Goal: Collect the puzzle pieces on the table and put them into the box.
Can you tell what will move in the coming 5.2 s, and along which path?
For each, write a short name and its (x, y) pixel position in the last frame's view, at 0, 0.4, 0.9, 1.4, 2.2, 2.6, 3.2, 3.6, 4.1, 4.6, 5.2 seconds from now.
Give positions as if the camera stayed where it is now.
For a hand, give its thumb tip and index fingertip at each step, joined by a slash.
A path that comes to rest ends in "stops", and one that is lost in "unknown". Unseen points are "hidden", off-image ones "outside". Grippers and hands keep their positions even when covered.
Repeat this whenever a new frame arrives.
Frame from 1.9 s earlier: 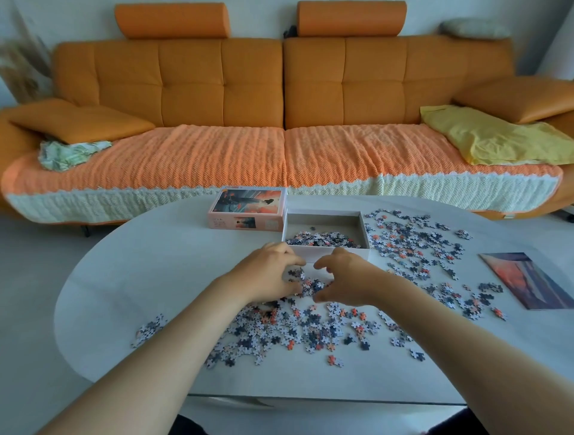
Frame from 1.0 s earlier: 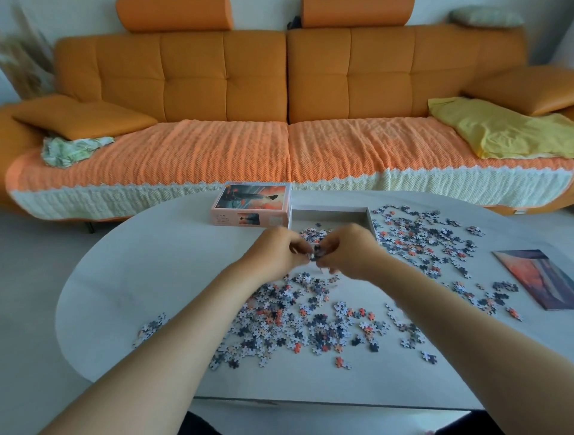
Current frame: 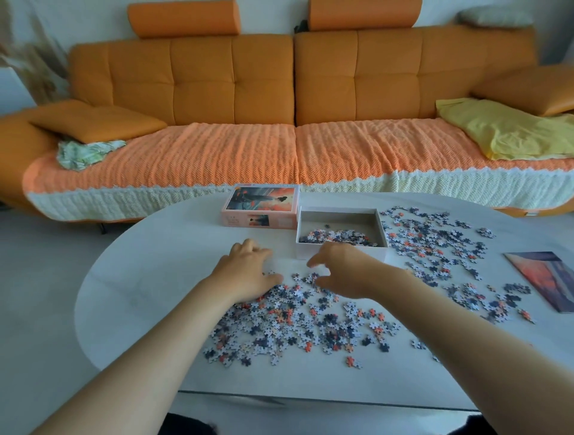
handful of puzzle pieces: (296, 289) (296, 289) (289, 287) (295, 281) (310, 240) (330, 229) hidden hidden hidden hidden hidden
left hand: (282, 273)/(272, 249) (288, 286)/(282, 256) (287, 298)/(285, 262) (296, 291)/(294, 273) (308, 246)/(311, 236) (329, 233)/(328, 216) (334, 251)/(333, 234) (329, 253)/(327, 239) (331, 259)/(336, 240) (298, 268)/(299, 259) (266, 296)/(254, 262)
right hand: (313, 279)/(307, 262) (309, 282)/(301, 263) (295, 295)/(292, 275) (300, 292)/(299, 271) (327, 257)/(327, 253) (345, 227)/(338, 223) (337, 242)/(337, 234) (337, 246)/(338, 235) (339, 252)/(340, 239) (308, 282)/(300, 271) (281, 295)/(283, 268)

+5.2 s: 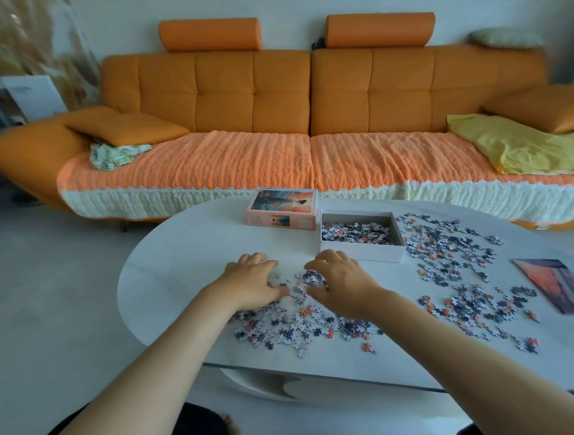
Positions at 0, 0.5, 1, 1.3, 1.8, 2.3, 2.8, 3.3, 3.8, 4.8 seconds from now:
handful of puzzle pieces: hidden (244, 304) (305, 291) (328, 286) (347, 283) (342, 276) (353, 233) (352, 232) hidden hidden
left hand: (290, 286)/(278, 257) (243, 308)/(234, 272) (310, 298)/(301, 259) (331, 295)/(320, 252) (352, 302)/(345, 251) (337, 281)/(340, 269) (347, 239)/(352, 234) (341, 235)/(342, 227) (335, 267)/(333, 259) (338, 274)/(342, 271)
right hand: (305, 285)/(305, 262) (243, 315)/(249, 278) (313, 292)/(304, 271) (336, 285)/(330, 257) (352, 306)/(347, 258) (349, 281)/(343, 270) (363, 239)/(357, 236) (373, 228)/(358, 227) (360, 273)/(351, 266) (349, 276)/(342, 271)

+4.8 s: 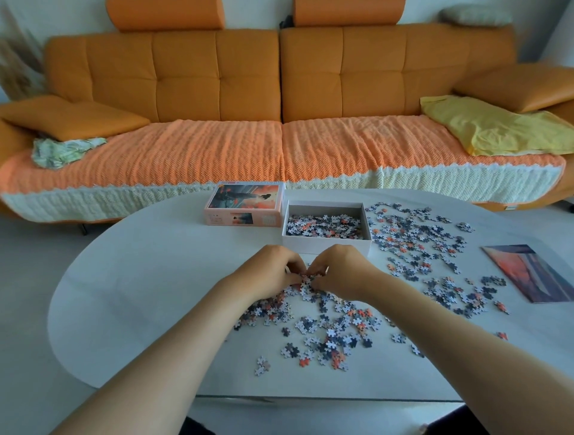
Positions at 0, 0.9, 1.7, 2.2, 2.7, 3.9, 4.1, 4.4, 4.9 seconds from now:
handful of puzzle pieces: (305, 280) (319, 226) hidden hidden hidden hidden hidden hidden hidden
handful of puzzle pieces: hidden (313, 281) (306, 288) (312, 283) (315, 249) hidden hidden hidden hidden
handful of puzzle pieces: hidden hidden hidden hidden hidden (271, 298) (281, 294) (294, 300) (305, 297)
left hand: (301, 276)/(307, 272) (306, 231)/(312, 232) (312, 291)/(299, 258) (315, 293)/(313, 274) (310, 257)/(316, 242) (266, 307)/(264, 272) (275, 300)/(277, 274) (295, 325)/(281, 276) (302, 311)/(296, 269)
right hand: (314, 279)/(306, 273) (333, 240)/(322, 233) (323, 294)/(299, 281) (314, 296)/(317, 283) (320, 257)/(319, 253) (274, 311)/(287, 278) (284, 302)/(284, 281) (299, 320)/(309, 276) (309, 319)/(320, 280)

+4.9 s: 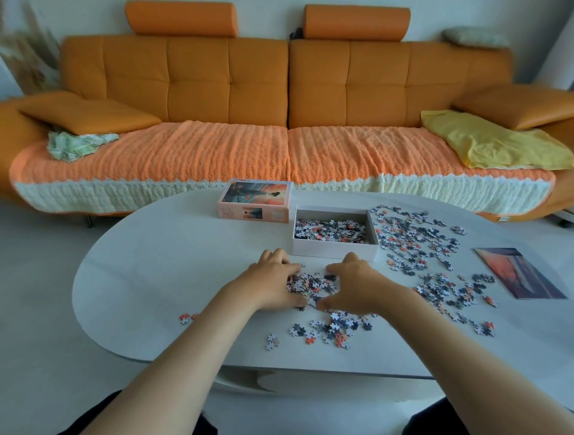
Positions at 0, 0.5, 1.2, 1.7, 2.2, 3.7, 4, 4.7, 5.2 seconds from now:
handful of puzzle pieces: (311, 284) (306, 277) (325, 221) (324, 230) hidden hidden hidden hidden hidden
handful of puzzle pieces: hidden hidden hidden (308, 277) (308, 277) (305, 273) (319, 232) (317, 235) (327, 227)
left hand: (309, 297)/(303, 259) (306, 286)/(307, 278) (319, 223)/(322, 220) (311, 226)/(317, 223) (301, 260)/(304, 252) (304, 276)/(306, 271) (321, 235)/(321, 234) (320, 236)/(320, 228) (327, 239)/(326, 224)
right hand: (315, 303)/(326, 270) (312, 285)/(308, 277) (336, 221)/(334, 218) (335, 231)/(332, 236) (319, 266)/(302, 261) (311, 279)/(310, 277) (326, 240)/(326, 238) (326, 240)/(318, 235) (324, 238)/(326, 224)

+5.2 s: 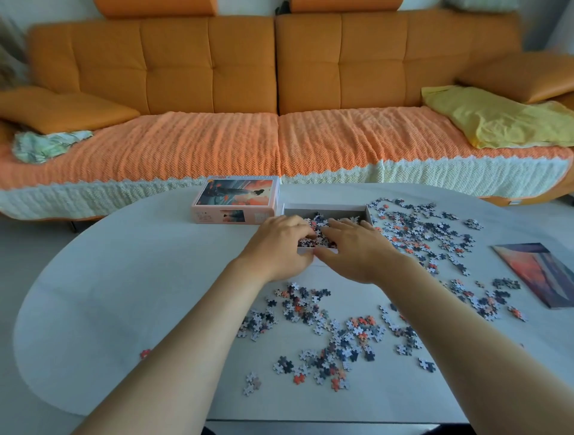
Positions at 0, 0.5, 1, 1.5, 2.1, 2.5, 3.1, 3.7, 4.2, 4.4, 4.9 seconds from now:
handful of puzzle pieces: hidden hidden (203, 344) (273, 313) (315, 310) (333, 323) (323, 309) (317, 290) (320, 228) (324, 234) hidden
handful of puzzle pieces: hidden hidden hidden hidden hidden hidden hidden hidden hidden (332, 311) (311, 309)
left hand: (317, 246)/(317, 227) (267, 252)/(270, 226) (182, 335)/(173, 291) (285, 317)/(273, 270) (330, 335)/(314, 266) (344, 369)/(327, 272) (311, 328)/(300, 271) (313, 296)/(313, 285) (311, 228)/(312, 215) (314, 231)/(317, 219) (279, 345)/(290, 290)
right hand: (314, 245)/(317, 227) (276, 266)/(269, 248) (208, 371)/(204, 315) (275, 319)/(272, 281) (322, 329)/(320, 276) (336, 377)/(333, 275) (346, 319)/(352, 266) (328, 293)/(325, 289) (337, 233)/(329, 223) (343, 225)/(330, 223) (310, 327)/(308, 277)

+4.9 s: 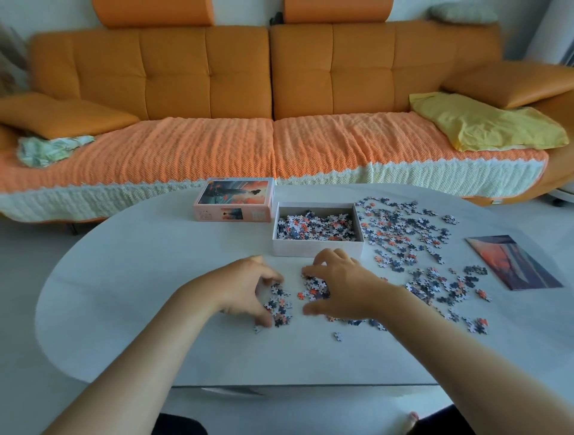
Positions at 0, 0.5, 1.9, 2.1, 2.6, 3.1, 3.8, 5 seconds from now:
open white puzzle box: (317, 230) (317, 230) (317, 230) (317, 230) (307, 234) stops
handful of puzzle pieces: (303, 294) (313, 298) (310, 219) (306, 225) hidden hidden hidden hidden
handful of puzzle pieces: hidden hidden (309, 290) (309, 290) (309, 290) (300, 292) (305, 297) (302, 234)
left hand: (275, 324)/(285, 278) (272, 320)/(285, 276) (306, 227)/(306, 224) (304, 225)/(306, 218) (293, 254)/(295, 236) (298, 318)/(299, 276) (278, 306)/(285, 281) (308, 243)/(305, 238)
right hand: (302, 308)/(301, 266) (342, 328)/(331, 271) (321, 219)/(322, 217) (315, 226)/(306, 222) (320, 234)/(318, 224) (300, 299)/(288, 274) (320, 316)/(316, 270) (307, 240)/(305, 241)

